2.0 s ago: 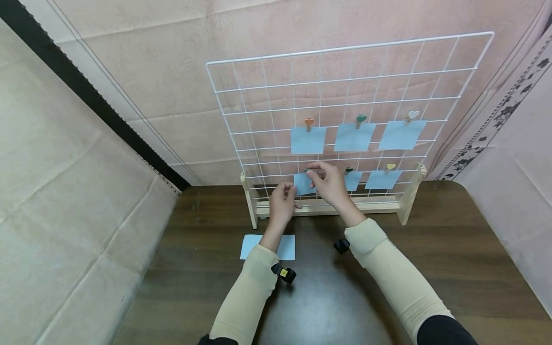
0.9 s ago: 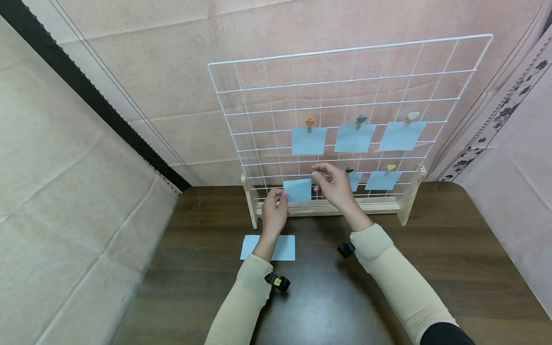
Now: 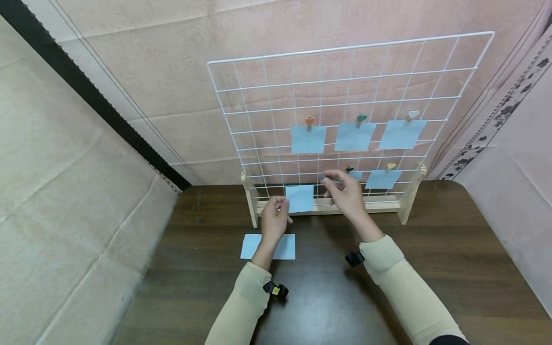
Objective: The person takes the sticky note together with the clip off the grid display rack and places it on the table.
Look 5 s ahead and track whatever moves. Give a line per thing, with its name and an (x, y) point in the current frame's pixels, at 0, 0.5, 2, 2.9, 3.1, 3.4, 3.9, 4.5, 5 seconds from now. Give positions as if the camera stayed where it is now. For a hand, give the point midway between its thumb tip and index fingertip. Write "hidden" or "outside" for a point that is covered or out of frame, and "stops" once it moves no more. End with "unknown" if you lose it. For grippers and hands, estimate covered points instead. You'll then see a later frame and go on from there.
light blue sticky note: (299, 198) (302, 205) (305, 221) (309, 235) (309, 238) (310, 242) stops
teal heart wooden clip: (323, 181) (332, 187) (360, 206) (374, 219) (376, 221) (379, 222) (381, 226) (383, 230) (383, 234)
left hand: (286, 200) (288, 205) (292, 222) (295, 233) (296, 236) (296, 237) (299, 241) stops
right hand: (321, 177) (330, 182) (359, 201) (372, 213) (375, 215) (378, 217) (380, 220) (381, 226) (382, 229)

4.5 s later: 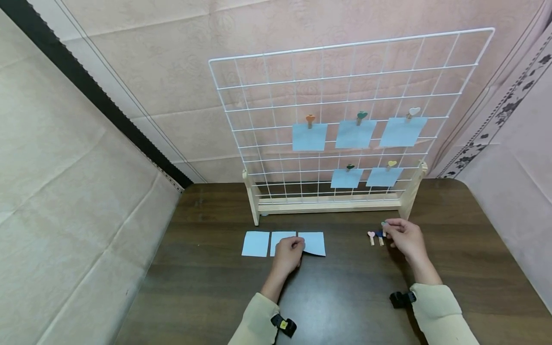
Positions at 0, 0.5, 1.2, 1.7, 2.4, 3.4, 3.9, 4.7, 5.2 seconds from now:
left hand: (303, 242) (303, 242) (302, 240) (302, 238) (303, 226) (317, 181) (299, 162) (291, 147) (294, 146)
right hand: (382, 224) (383, 227) (385, 233) (386, 232) (371, 205) (342, 165) (321, 145) (312, 117) (306, 116)

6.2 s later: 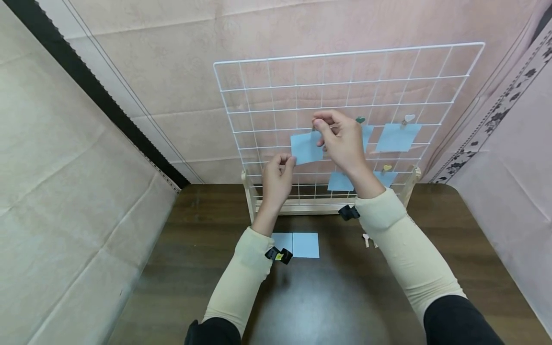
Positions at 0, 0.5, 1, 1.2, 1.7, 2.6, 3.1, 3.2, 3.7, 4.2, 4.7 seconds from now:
light blue sticky note: (307, 148) (310, 160) (312, 172) (312, 176) (318, 189) (322, 215) (324, 225) (326, 228) (331, 236) (334, 241) (335, 243)
orange heart wooden clip: (314, 126) (325, 141) (332, 154) (335, 156) (347, 173) (373, 200) (381, 213) (382, 216) (389, 225) (388, 229) (388, 233)
left hand: (293, 159) (295, 169) (297, 180) (298, 184) (303, 195) (309, 221) (311, 229) (312, 231) (318, 235) (322, 242) (326, 245)
right hand: (312, 118) (323, 134) (331, 148) (333, 152) (346, 167) (372, 193) (380, 206) (381, 208) (387, 218) (386, 222) (386, 228)

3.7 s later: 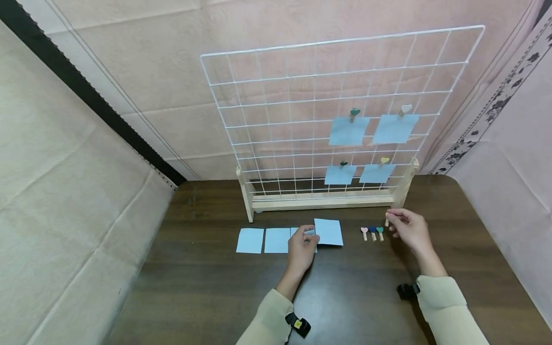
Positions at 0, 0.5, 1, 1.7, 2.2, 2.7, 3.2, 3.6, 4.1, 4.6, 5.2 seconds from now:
orange heart wooden clip: (387, 219) (386, 223) (387, 227) (387, 231) stops
left hand: (316, 231) (320, 238) (323, 240) (322, 244) (323, 243) (320, 227) (319, 209) (318, 202) (320, 192) (322, 181) (327, 179)
right hand: (385, 212) (385, 216) (384, 222) (384, 224) (384, 226) (381, 213) (368, 197) (358, 185) (351, 169) (346, 160) (340, 161)

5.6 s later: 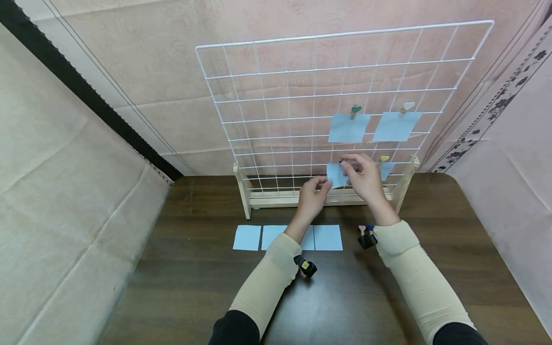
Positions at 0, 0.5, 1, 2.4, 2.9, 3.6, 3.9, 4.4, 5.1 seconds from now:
light blue sticky note: (339, 174) (339, 176) (335, 180) (311, 197) (304, 207) (297, 216) (293, 220) (287, 230) (272, 244)
dark green heart wooden clip: (342, 164) (342, 165) (347, 166) (368, 195) (372, 198) (375, 205) (376, 210) (375, 218) (368, 229)
left hand: (329, 180) (328, 182) (322, 185) (299, 201) (292, 212) (285, 220) (281, 225) (275, 234) (259, 247)
right hand: (339, 159) (340, 159) (345, 159) (367, 182) (372, 191) (376, 200) (377, 205) (374, 212) (368, 220)

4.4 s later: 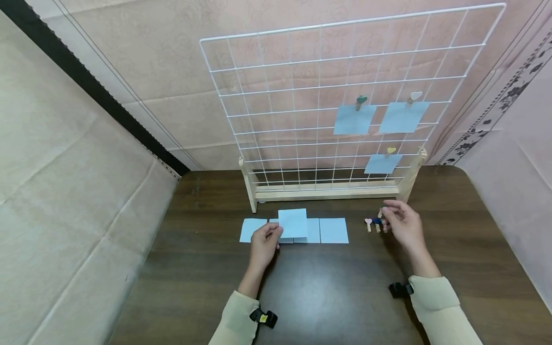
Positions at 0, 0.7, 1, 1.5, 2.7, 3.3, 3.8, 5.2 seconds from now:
light blue sticky note: (292, 223) (278, 238) (270, 240) (263, 246) (252, 254) stops
dark green heart wooden clip: (381, 212) (374, 223) (373, 224) (371, 227) (368, 235) (370, 238) stops
left hand: (281, 228) (265, 240) (257, 244) (251, 249) (239, 257) (238, 259) (236, 260) (232, 256)
right hand: (380, 206) (374, 214) (374, 215) (372, 219) (367, 231) (369, 233) stops

